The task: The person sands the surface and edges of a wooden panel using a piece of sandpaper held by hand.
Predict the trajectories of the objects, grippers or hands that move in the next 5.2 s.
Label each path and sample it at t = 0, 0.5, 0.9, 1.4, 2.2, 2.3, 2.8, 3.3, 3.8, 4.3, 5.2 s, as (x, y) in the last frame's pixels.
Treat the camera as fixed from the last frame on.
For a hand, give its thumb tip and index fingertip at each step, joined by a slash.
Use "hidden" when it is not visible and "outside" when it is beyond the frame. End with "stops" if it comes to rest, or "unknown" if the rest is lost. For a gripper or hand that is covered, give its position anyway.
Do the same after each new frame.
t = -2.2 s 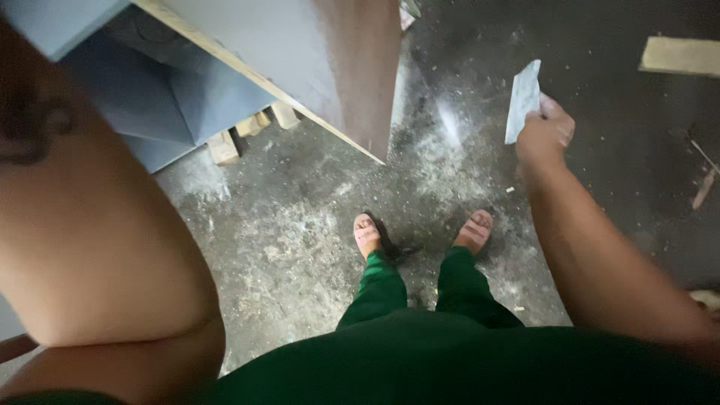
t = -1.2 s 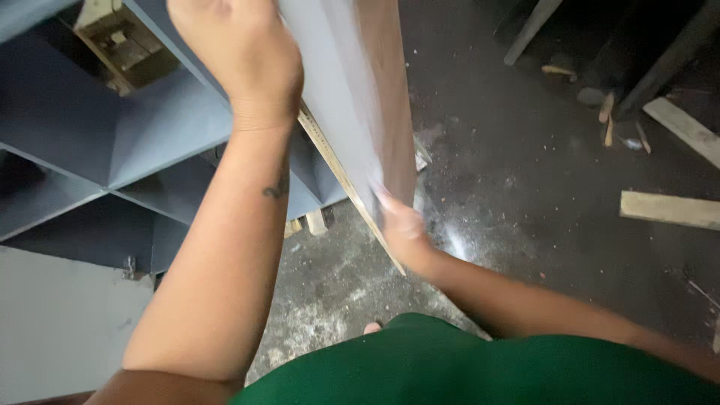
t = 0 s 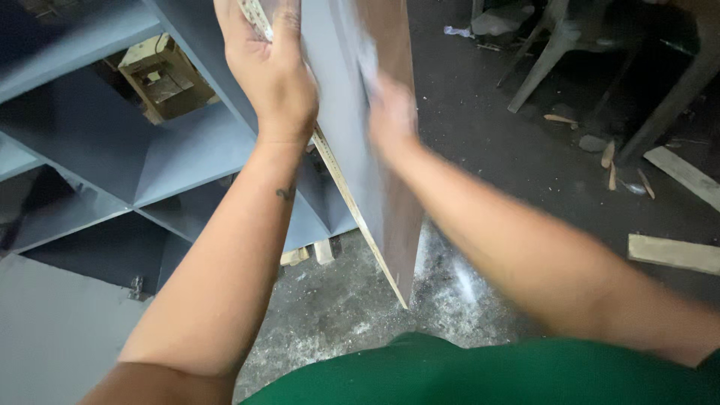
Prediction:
folded piece of sandpaper: (368, 62) (363, 29) (356, 27) (355, 9) (365, 49) (358, 15) (414, 140) (390, 137) (365, 20) (376, 80) (384, 98)
gray and brown wooden panel: (366, 152) (367, 157) (366, 155) (370, 158) (358, 143) (361, 149) (367, 134) (366, 135) (364, 148) (358, 142) (356, 136)
right hand: (377, 94)/(358, 57) (374, 65)/(363, 39) (372, 64)/(352, 23) (368, 27)/outside (378, 81)/(360, 39) (373, 51)/(355, 11) (420, 158)/(401, 122) (402, 150)/(389, 126) (384, 88)/(371, 45) (391, 140)/(381, 105) (391, 134)/(385, 107)

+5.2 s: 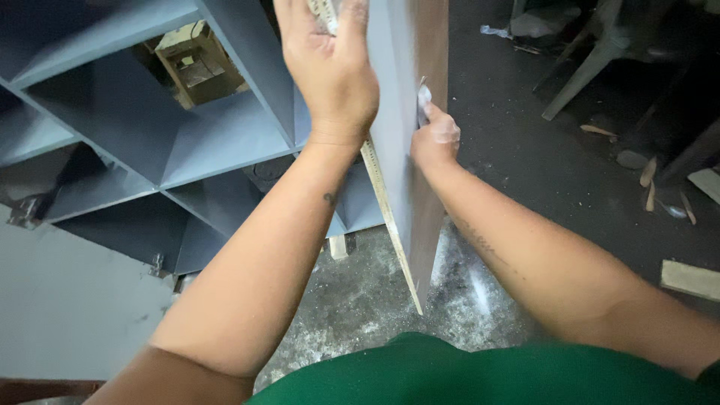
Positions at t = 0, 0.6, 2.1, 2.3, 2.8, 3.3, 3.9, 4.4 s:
folded piece of sandpaper: (424, 101) (425, 160) (427, 182) (405, 37) (397, 16) hidden hidden hidden
gray and brown wooden panel: (399, 146) (404, 143) (406, 141) (394, 151) (388, 151) (407, 176) (410, 162) (407, 168)
right hand: (427, 139)/(424, 110) (428, 166)/(423, 148) (435, 191)/(423, 154) (421, 120)/(413, 72) (414, 103)/(402, 52) (414, 16)/outside (434, 4)/outside unknown

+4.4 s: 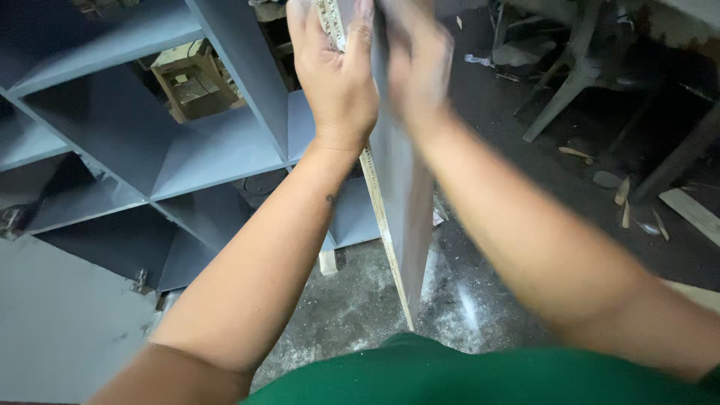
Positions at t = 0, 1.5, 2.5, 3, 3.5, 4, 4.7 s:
folded piece of sandpaper: hidden (393, 151) (387, 179) (397, 227) (397, 190) (400, 190) (399, 215)
gray and brown wooden panel: (397, 169) hidden (399, 146) (402, 156) (400, 145) stops

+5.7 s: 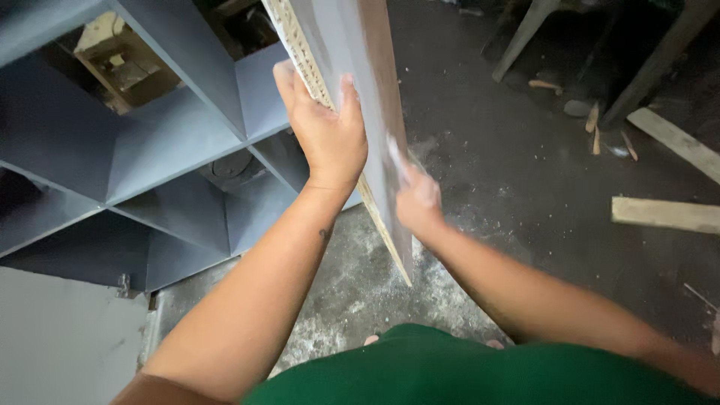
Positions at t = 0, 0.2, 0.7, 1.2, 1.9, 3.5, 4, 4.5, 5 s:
folded piece of sandpaper: (395, 155) (377, 141) (369, 170) (378, 180) (412, 206) (469, 250) (388, 153) (386, 143) (389, 151)
gray and brown wooden panel: (375, 113) (372, 108) (372, 111) (377, 114) (378, 120) (403, 163) (383, 83) (382, 89) (380, 94)
left hand: (346, 81)/(328, 62) (352, 82)/(331, 63) (346, 80)/(326, 60) (352, 82)/(333, 63) (348, 83)/(329, 61) (348, 89)/(325, 91) (365, 76)/(342, 55) (366, 70)/(346, 50) (360, 68)/(340, 47)
right hand: (403, 182)/(384, 145) (384, 169)/(371, 129) (387, 209)/(377, 174) (394, 207)/(384, 170) (429, 235)/(419, 208) (483, 271)/(480, 255) (406, 179)/(393, 146) (399, 171)/(383, 131) (403, 170)/(383, 134)

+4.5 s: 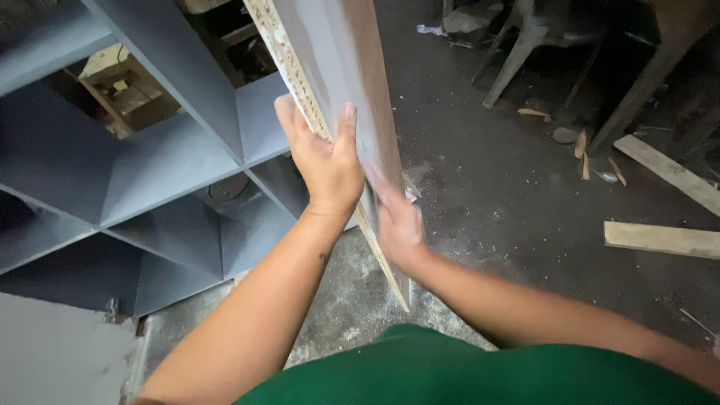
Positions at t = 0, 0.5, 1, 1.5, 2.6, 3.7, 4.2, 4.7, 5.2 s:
folded piece of sandpaper: (370, 171) (374, 178) (370, 171) (372, 184) (449, 188) (424, 204) (399, 219) (378, 172) (363, 75)
gray and brown wooden panel: (363, 124) (361, 129) (359, 130) (358, 130) (360, 132) (362, 137) (361, 136) (361, 134) (361, 152)
right hand: (383, 197)/(367, 160) (388, 195)/(369, 161) (381, 187)/(365, 152) (383, 201)/(368, 171) (456, 202)/(453, 184) (430, 216)/(424, 194) (407, 225)/(393, 196) (393, 187)/(378, 164) (384, 127)/(367, 94)

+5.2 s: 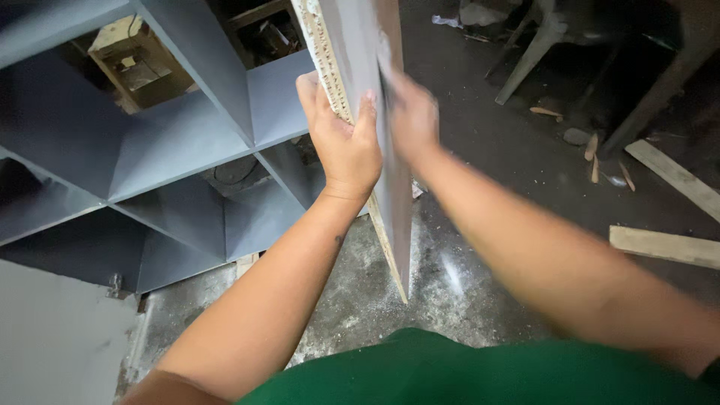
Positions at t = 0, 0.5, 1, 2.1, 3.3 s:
folded piece of sandpaper: (385, 58) (387, 47) (392, 161) (394, 185) (421, 219)
gray and brown wooden panel: (382, 135) (386, 135) (383, 122) (389, 122) (393, 125)
right hand: (403, 113)/(387, 79) (402, 88)/(390, 58) (401, 186)/(396, 165) (403, 215)/(397, 188) (425, 235)/(416, 208)

